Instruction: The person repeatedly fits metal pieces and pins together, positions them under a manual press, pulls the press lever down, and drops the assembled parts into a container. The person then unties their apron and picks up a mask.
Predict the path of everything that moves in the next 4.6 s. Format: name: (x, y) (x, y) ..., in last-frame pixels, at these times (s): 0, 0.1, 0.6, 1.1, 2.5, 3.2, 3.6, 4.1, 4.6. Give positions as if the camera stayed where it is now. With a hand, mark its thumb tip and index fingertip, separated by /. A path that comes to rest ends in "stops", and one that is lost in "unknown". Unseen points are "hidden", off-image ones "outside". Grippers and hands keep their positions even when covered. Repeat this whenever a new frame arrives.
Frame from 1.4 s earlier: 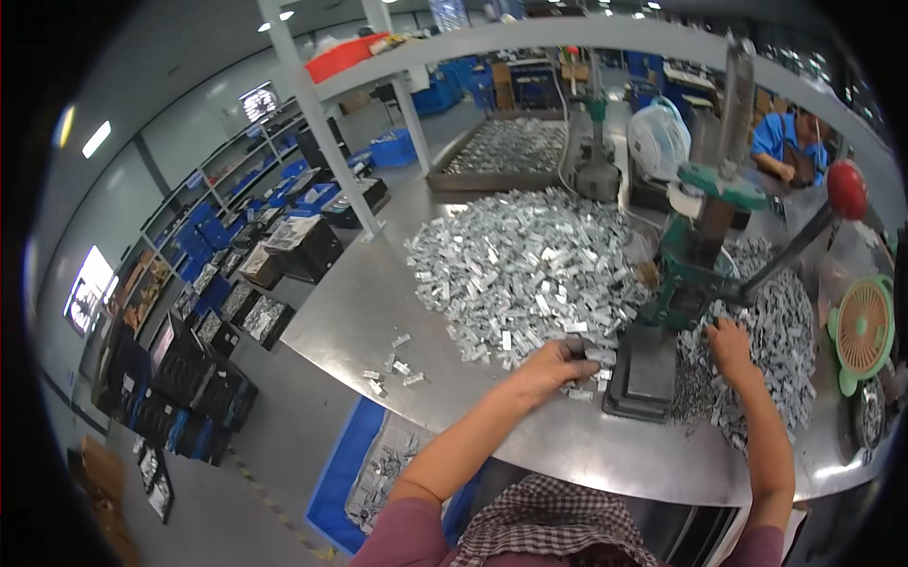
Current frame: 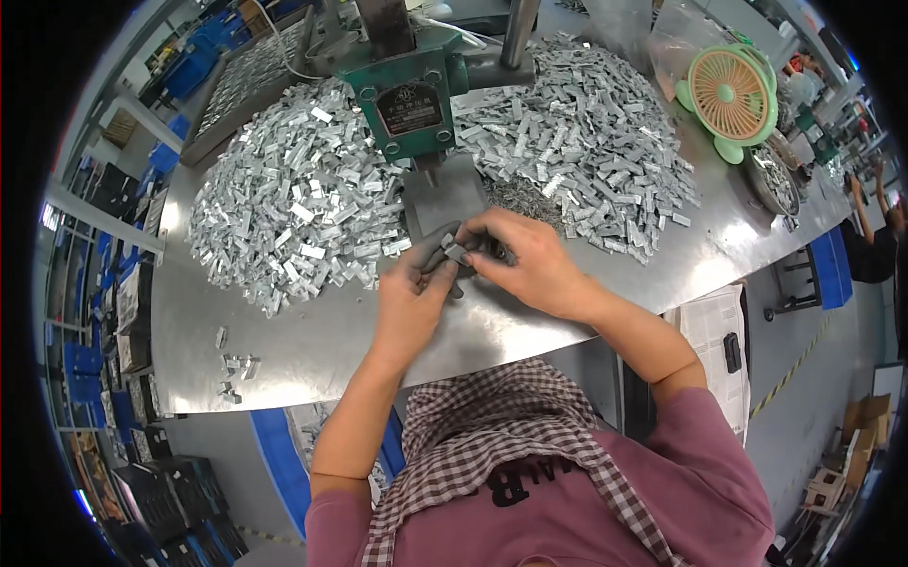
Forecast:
steel press lever with red knob: (521, 20) (521, 20) (521, 20) (521, 20) (584, 54) outside stops
small silver metal bracket: (453, 249) (452, 251) (446, 222) (458, 214) hidden (439, 222) (462, 216) (457, 216) (454, 219)
left hand: (454, 263)/(452, 228) (457, 267)/(453, 234) (457, 234)/(451, 224) (460, 228)/(450, 214) (439, 205)/(420, 195) (449, 240)/(439, 220) (469, 231)/(457, 213) (465, 231)/(448, 216) (463, 232)/(447, 217)
right hand: (472, 262)/(465, 237) (475, 263)/(468, 240) (535, 196)/(535, 181) (520, 196)/(518, 190) (540, 153)/outside (517, 205)/(518, 193) (504, 189)/(515, 188) (467, 205)/(470, 195) (470, 214)/(469, 201)

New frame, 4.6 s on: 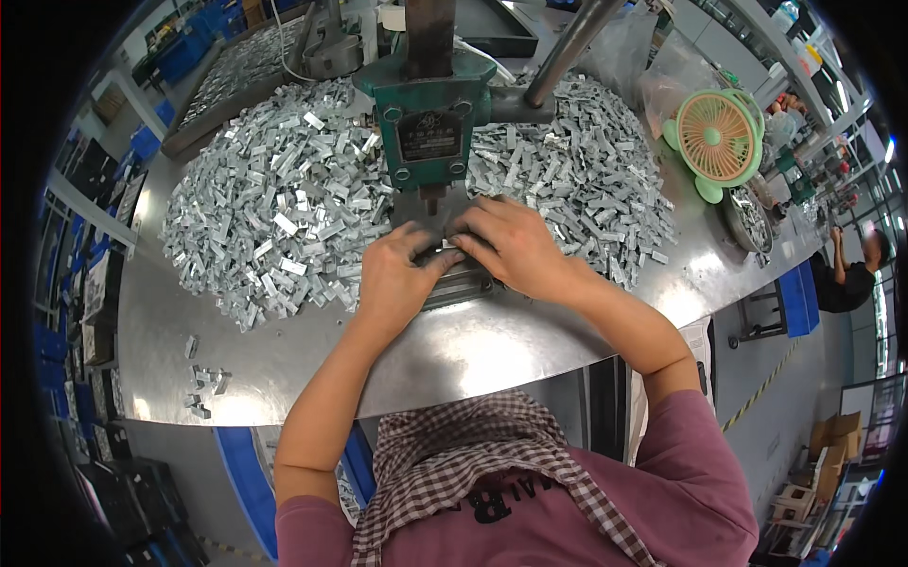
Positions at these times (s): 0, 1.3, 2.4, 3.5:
left hand: (453, 258)/(438, 241) (275, 346)/(271, 333) (426, 481)/(433, 470) (439, 486)/(437, 467)

